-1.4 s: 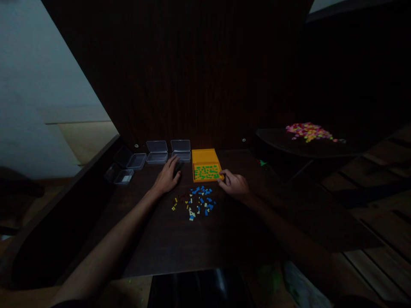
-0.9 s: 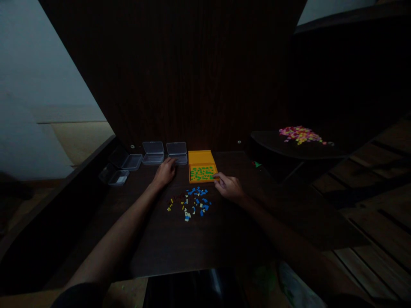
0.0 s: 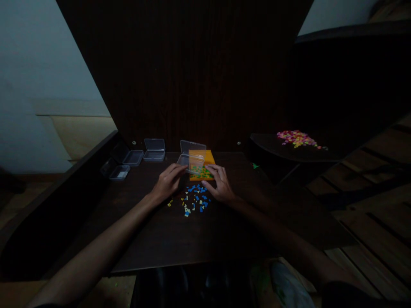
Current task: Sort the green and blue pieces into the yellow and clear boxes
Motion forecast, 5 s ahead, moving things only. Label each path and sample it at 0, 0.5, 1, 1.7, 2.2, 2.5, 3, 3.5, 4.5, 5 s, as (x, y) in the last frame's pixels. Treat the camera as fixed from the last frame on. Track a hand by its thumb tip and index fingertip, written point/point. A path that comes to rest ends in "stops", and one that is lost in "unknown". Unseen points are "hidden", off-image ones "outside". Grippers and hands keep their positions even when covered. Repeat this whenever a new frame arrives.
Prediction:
clear hinged plastic box: (192, 157) (202, 164) (196, 171) (178, 158) (179, 159) (178, 158) (183, 162) (186, 163) (178, 163) (182, 164)
small blue piece: hidden hidden hidden hidden hidden (189, 207) (194, 170) (191, 173) (183, 171) (186, 173)
left hand: (182, 174)/(190, 167) (191, 182)/(197, 174) (188, 185)/(191, 162) (180, 173)/(174, 150) (182, 173)/(174, 151) (180, 173)/(173, 150) (183, 178)/(178, 152) (185, 180)/(181, 154) (179, 175)/(174, 154) (182, 177)/(176, 154)
right hand: (204, 183)/(204, 167) (203, 182)/(211, 161) (199, 192)/(207, 163) (193, 215)/(187, 215) (193, 217)/(188, 215) (192, 215)/(188, 215) (196, 171)/(191, 173) (192, 172)/(189, 173) (189, 200)/(186, 201) (193, 182)/(191, 184)

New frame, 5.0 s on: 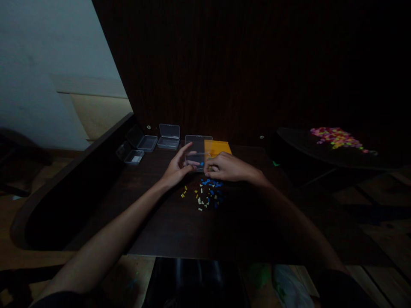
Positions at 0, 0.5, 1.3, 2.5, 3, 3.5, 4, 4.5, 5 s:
right hand: (209, 175)/(206, 177) (214, 163)/(211, 165) (212, 172)/(215, 171) (213, 178)/(201, 164) (211, 176)/(203, 169) (205, 180)/(203, 181) stops

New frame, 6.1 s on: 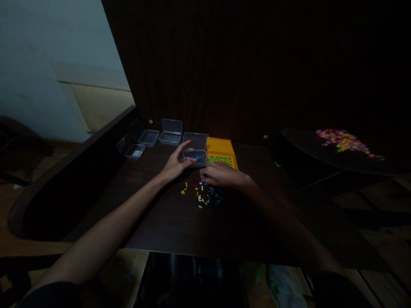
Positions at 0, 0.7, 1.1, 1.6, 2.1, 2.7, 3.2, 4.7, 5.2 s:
clear hinged plastic box: (195, 151) (196, 151) (207, 157) (208, 158) (207, 157) stops
small blue piece: (202, 180) (205, 175) (214, 164) hidden hidden hidden hidden hidden hidden
left hand: (194, 162)/(192, 141) (196, 163)/(193, 141) (204, 172)/(203, 148) (205, 172)/(204, 148) (204, 172)/(204, 148) stops
right hand: (205, 179)/(204, 181) (208, 173)/(207, 175) (214, 163)/(214, 164) (209, 167)/(215, 167) (219, 161)/(215, 163) (212, 174)/(215, 167) (208, 179)/(214, 165) (207, 182)/(213, 163) (209, 180)/(217, 161)

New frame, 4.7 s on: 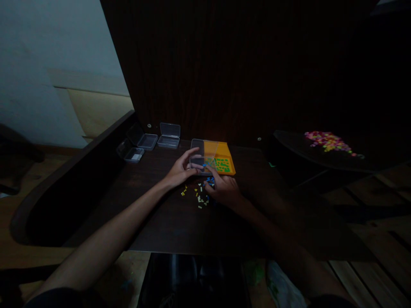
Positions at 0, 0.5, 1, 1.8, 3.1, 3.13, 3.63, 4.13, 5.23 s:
clear hinged plastic box: (204, 157) (203, 157) (199, 155) (199, 155) (211, 164) (211, 164) (203, 159) (205, 160) (209, 164)
small blue piece: hidden hidden (207, 186) (204, 186) (217, 175) (218, 175) hidden hidden hidden
left hand: (201, 172)/(200, 148) (201, 171)/(200, 149) (198, 168)/(195, 147) (198, 168)/(195, 148) (205, 178)/(208, 158) (205, 178)/(208, 157) (200, 172)/(200, 152) (202, 174)/(201, 154) (205, 177)/(206, 157)
right hand: (206, 183)/(211, 164) (208, 181)/(215, 162) (207, 187)/(206, 183) (206, 188)/(205, 185) (219, 175)/(216, 176) (219, 175)/(216, 176) (223, 183)/(218, 181) (224, 180)/(222, 180) (217, 171)/(220, 181)

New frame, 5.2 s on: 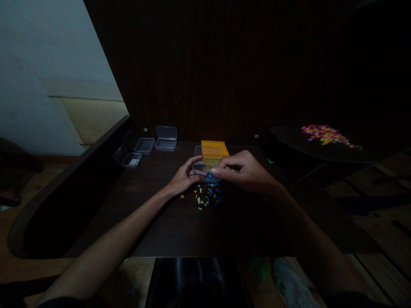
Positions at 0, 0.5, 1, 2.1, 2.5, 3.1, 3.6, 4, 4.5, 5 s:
clear hinged plastic box: (207, 164) (204, 163) (203, 162) (201, 159) stops

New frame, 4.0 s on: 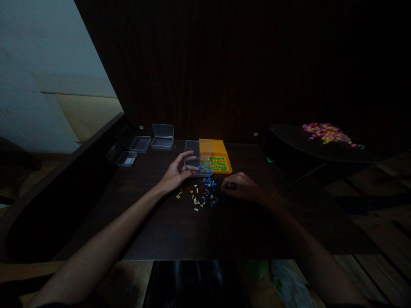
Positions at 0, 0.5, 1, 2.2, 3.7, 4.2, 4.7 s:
right hand: (222, 191)/(222, 191) (222, 191)/(221, 191) (222, 190)/(223, 187) (223, 187)/(221, 188) (199, 174)/(200, 168) (199, 170)/(200, 171) (207, 166)/(202, 166)

